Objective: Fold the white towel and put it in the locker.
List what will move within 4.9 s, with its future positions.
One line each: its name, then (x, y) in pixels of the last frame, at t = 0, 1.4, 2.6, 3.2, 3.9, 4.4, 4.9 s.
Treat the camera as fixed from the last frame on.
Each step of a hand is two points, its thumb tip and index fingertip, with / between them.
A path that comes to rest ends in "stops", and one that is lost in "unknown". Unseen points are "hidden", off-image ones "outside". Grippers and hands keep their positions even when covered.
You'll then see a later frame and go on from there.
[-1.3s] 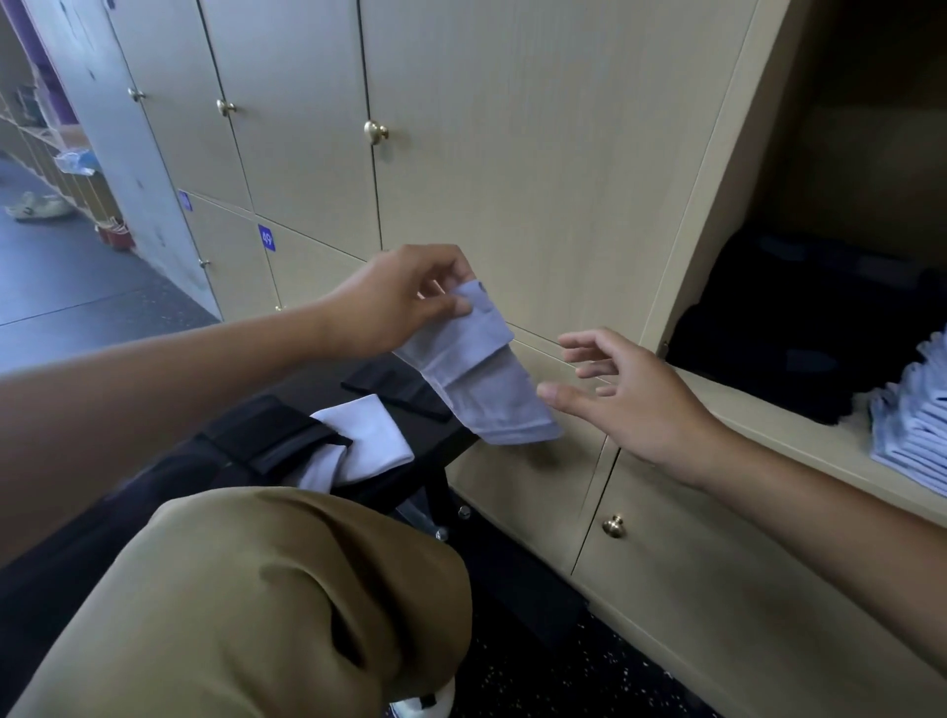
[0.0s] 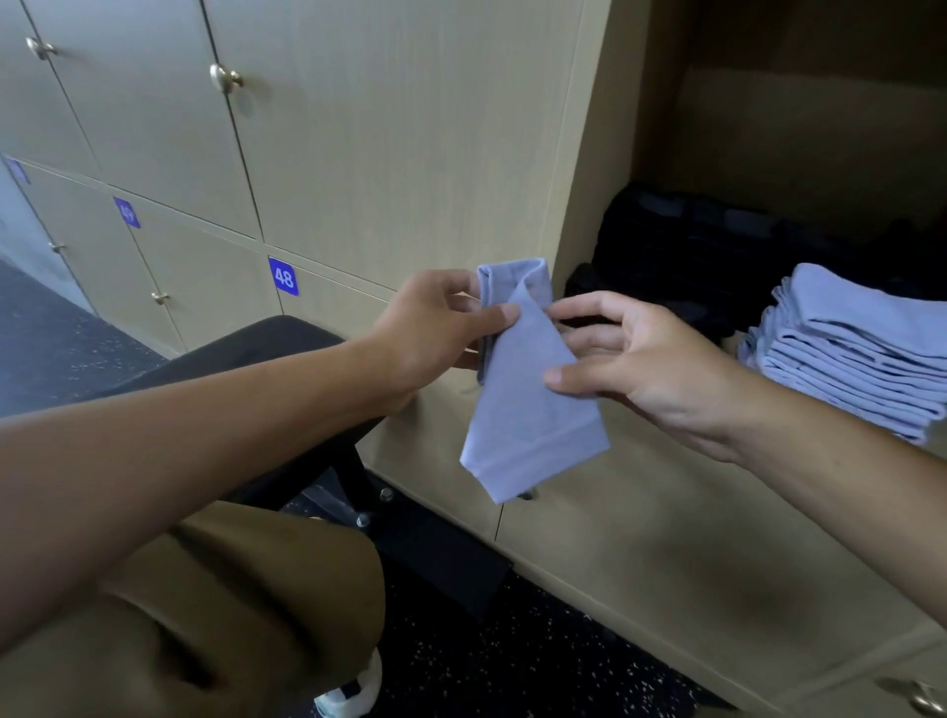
white towel: (527, 385) (555, 332) (627, 346) (725, 352) (885, 246) (916, 238) (878, 291)
left hand: (508, 312)/(502, 316) (451, 262)/(442, 289) (595, 257)/(621, 299) (708, 291)/(687, 297) (827, 244)/(814, 203) (875, 237)/(871, 202) (864, 276)/(849, 263)
right hand: (546, 380)/(546, 320) (680, 293)/(677, 304) (632, 315)/(627, 286) (729, 282)/(737, 238) outside outside (933, 298)/outside

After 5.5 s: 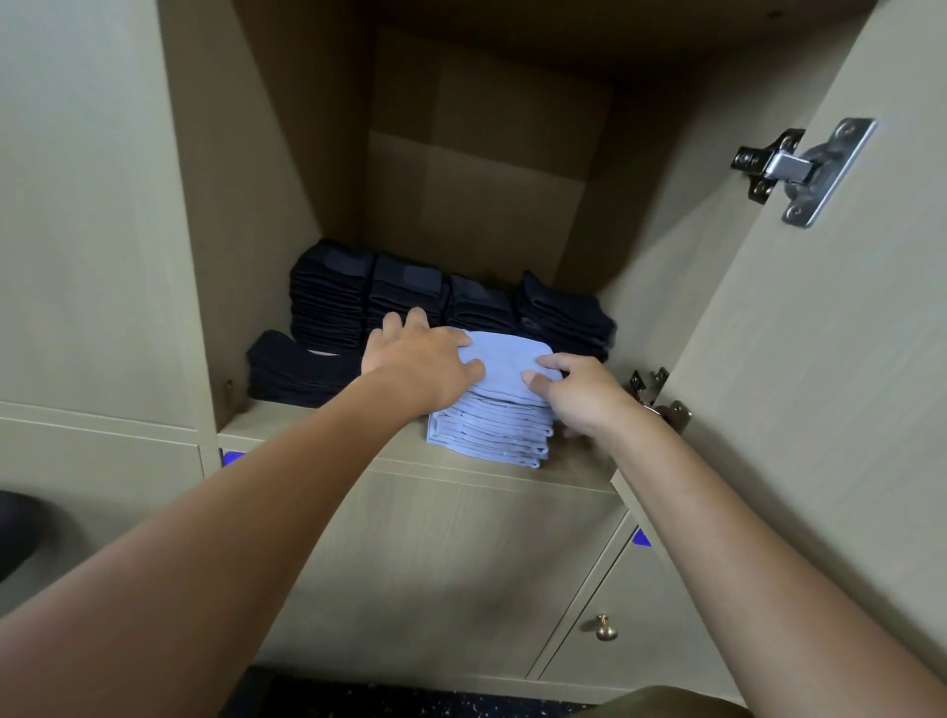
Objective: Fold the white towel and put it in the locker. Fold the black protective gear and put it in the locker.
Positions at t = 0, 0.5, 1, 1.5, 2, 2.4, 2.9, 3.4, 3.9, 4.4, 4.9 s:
white towel: (503, 363) (491, 342) (509, 344) stops
left hand: (481, 356)/(469, 329) (459, 325)/(449, 313) (359, 351)/(344, 358) (141, 425)/(126, 428) outside outside outside outside outside outside outside
right hand: (521, 366)/(536, 353) (525, 321)/(527, 320) (413, 358)/(409, 362) (187, 459)/(197, 450) outside outside outside outside outside outside outside

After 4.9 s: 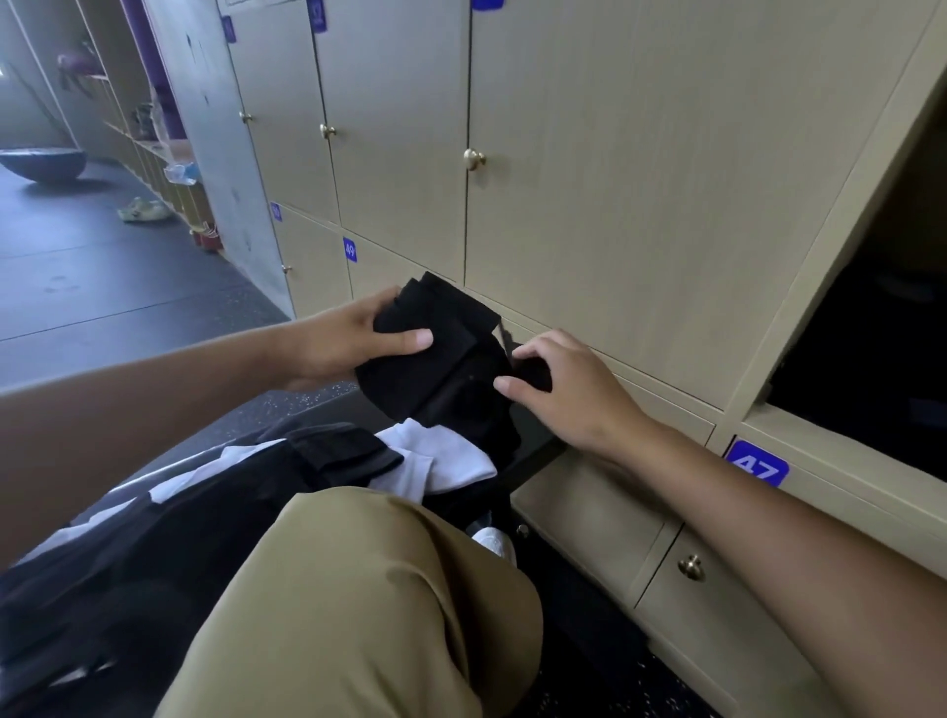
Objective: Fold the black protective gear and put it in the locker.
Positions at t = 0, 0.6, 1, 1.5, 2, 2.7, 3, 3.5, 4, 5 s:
narrow black strap: (533, 373) (457, 380) (462, 377) (496, 359) (525, 338) (533, 302) (515, 307) (652, 302) (899, 339) (867, 392)
black wrist wrap: (466, 308) (408, 374) (397, 375) (342, 361) (355, 365) (515, 382) (522, 369) (531, 362) (704, 401) (743, 445)
black wrist wrap: (417, 355) (367, 390) (361, 399) (304, 382) (316, 384) (458, 391) (463, 389) (482, 403) (660, 414) (731, 456)
black knee sleeve: (481, 403) (447, 423) (449, 415) (465, 380) (491, 377) (500, 326) (532, 428) stops
left hand: (432, 337)/(443, 315) (351, 353)/(370, 341) (347, 363)/(360, 369) (289, 342)/(296, 350) (313, 342)/(311, 346) (476, 375)/(486, 362) (475, 375)/(479, 368) (500, 367)/(493, 367) (679, 369)/(685, 403) (781, 419)/(777, 412)
right hand: (498, 379)/(511, 365) (422, 399)/(439, 396) (432, 378)/(443, 381) (477, 351)/(487, 365) (524, 335)/(515, 321) (547, 309)/(534, 291) (551, 313)/(535, 296) (681, 303)/(678, 291) (831, 370)/(888, 352) (815, 422)/(838, 401)

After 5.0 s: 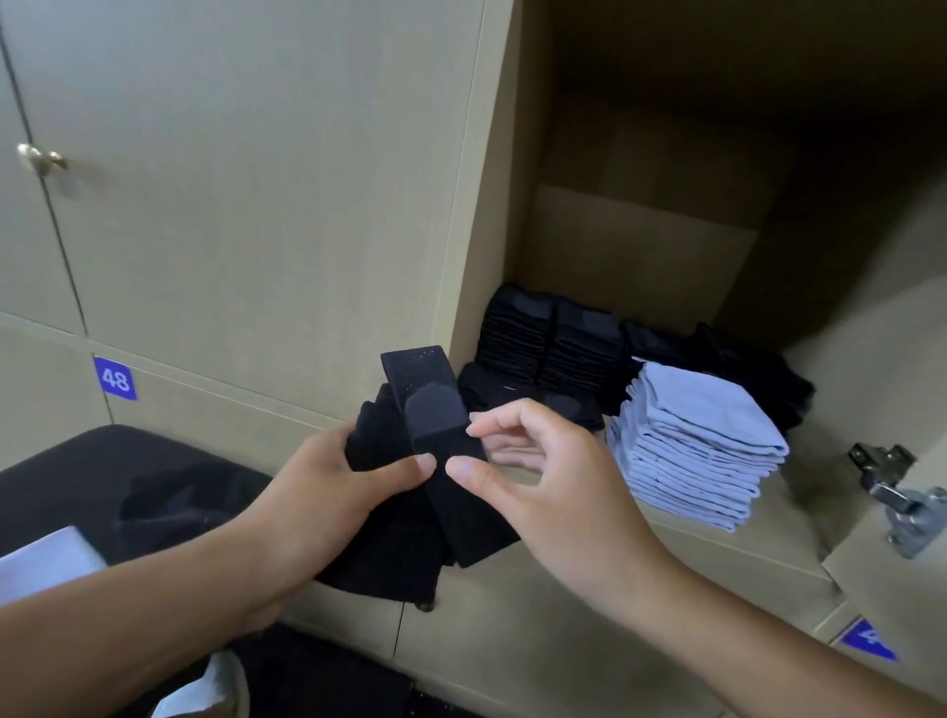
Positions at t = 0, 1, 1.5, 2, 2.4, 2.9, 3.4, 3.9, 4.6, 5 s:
narrow black strap: (447, 452) (506, 386) (516, 381) (519, 384) (509, 401) (500, 385) stops
black wrist wrap: (407, 496) (436, 474) (429, 471) (431, 471) (428, 476) (434, 467) (477, 463) (491, 411) (477, 428) (504, 406)
black wrist wrap: (380, 526) (396, 507) (392, 512) (388, 510) (389, 511) (392, 502) (415, 516) (401, 505) (397, 481) (408, 477)
left hand: (433, 460)/(435, 450) (423, 434)/(443, 442) (419, 442)/(431, 451) (417, 442)/(429, 451) (417, 443)/(429, 454) (414, 431)/(435, 440) (418, 439)/(447, 466) (381, 437)/(404, 460) (435, 439)/(437, 431) (422, 422)/(434, 431)
right hand: (451, 464)/(469, 435) (524, 432)/(533, 383) (536, 405)/(532, 368) (543, 412)/(533, 377) (530, 430)/(519, 393) (497, 395)/(502, 386) (493, 430)/(506, 469) (525, 404)/(532, 422) (502, 434)/(503, 399) (536, 396)/(573, 333)

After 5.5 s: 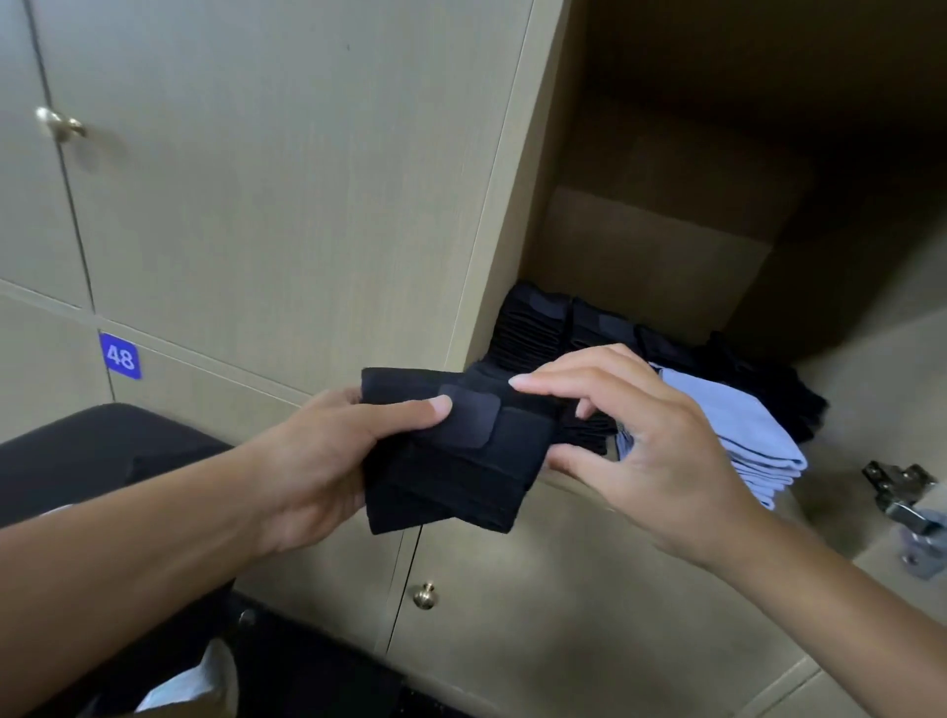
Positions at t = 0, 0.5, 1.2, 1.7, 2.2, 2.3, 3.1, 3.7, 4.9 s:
black wrist wrap: (476, 449) (479, 419) (579, 295) (545, 282) (540, 289) stops
black wrist wrap: (400, 459) (400, 426) (429, 429) (427, 432) (438, 438) (441, 440) (496, 435) (556, 423) (598, 444)
left hand: (447, 413)/(457, 406) (443, 391)/(447, 378) (444, 395)/(447, 388) (446, 400)/(448, 393) (455, 408)/(459, 402) (457, 411)/(461, 404) (509, 394)/(506, 387) (555, 382)/(557, 388) (557, 402)/(547, 412)
right hand: (533, 452)/(516, 384) (531, 420)/(525, 394) (603, 287)/(601, 266) (567, 279)/(563, 266) (558, 279)/(570, 281) (561, 261)/(578, 261) (607, 334)/(599, 347) (617, 366)/(571, 405) (610, 382)/(637, 326)

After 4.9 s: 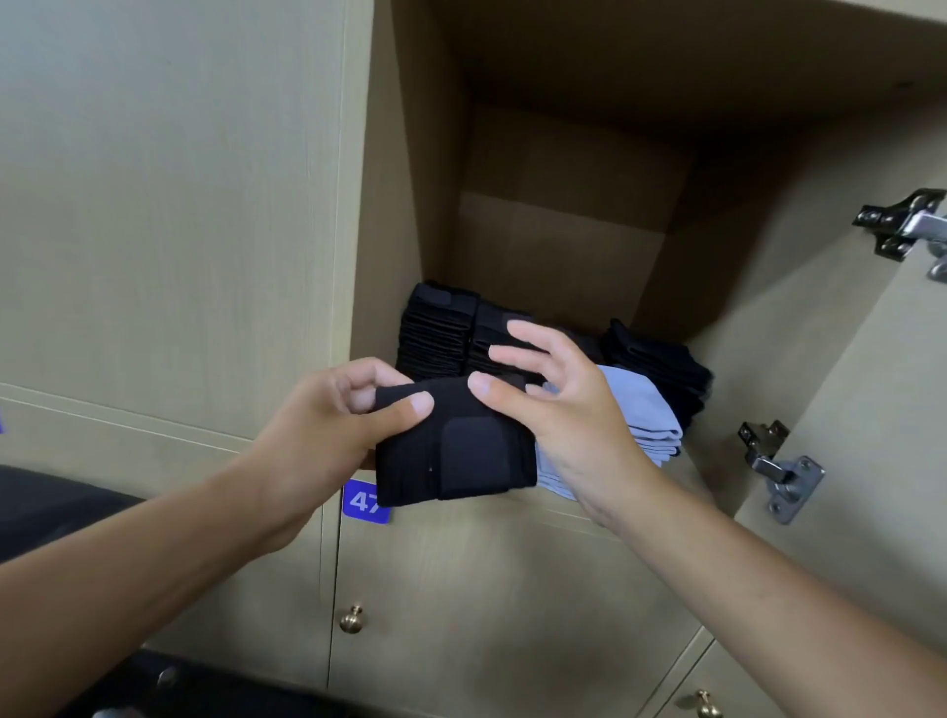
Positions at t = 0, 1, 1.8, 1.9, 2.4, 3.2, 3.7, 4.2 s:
black wrist wrap: (454, 440) (546, 289) (579, 315) (576, 320) (573, 329) (564, 329) (564, 329) hidden
left hand: (426, 403)/(418, 414) (460, 390)/(452, 391) (478, 432)/(468, 431) (482, 433)/(470, 434) (481, 441)/(472, 443) (428, 459)/(416, 462) (324, 429)/(311, 435) (110, 518)/(102, 505)
right hand: (474, 378)/(503, 321) (572, 273)/(588, 265) (603, 309)/(607, 299) (597, 313)/(601, 303) (593, 326)/(601, 318) (562, 317)/(566, 307) (435, 407)/(429, 395) (291, 508)/(286, 497)

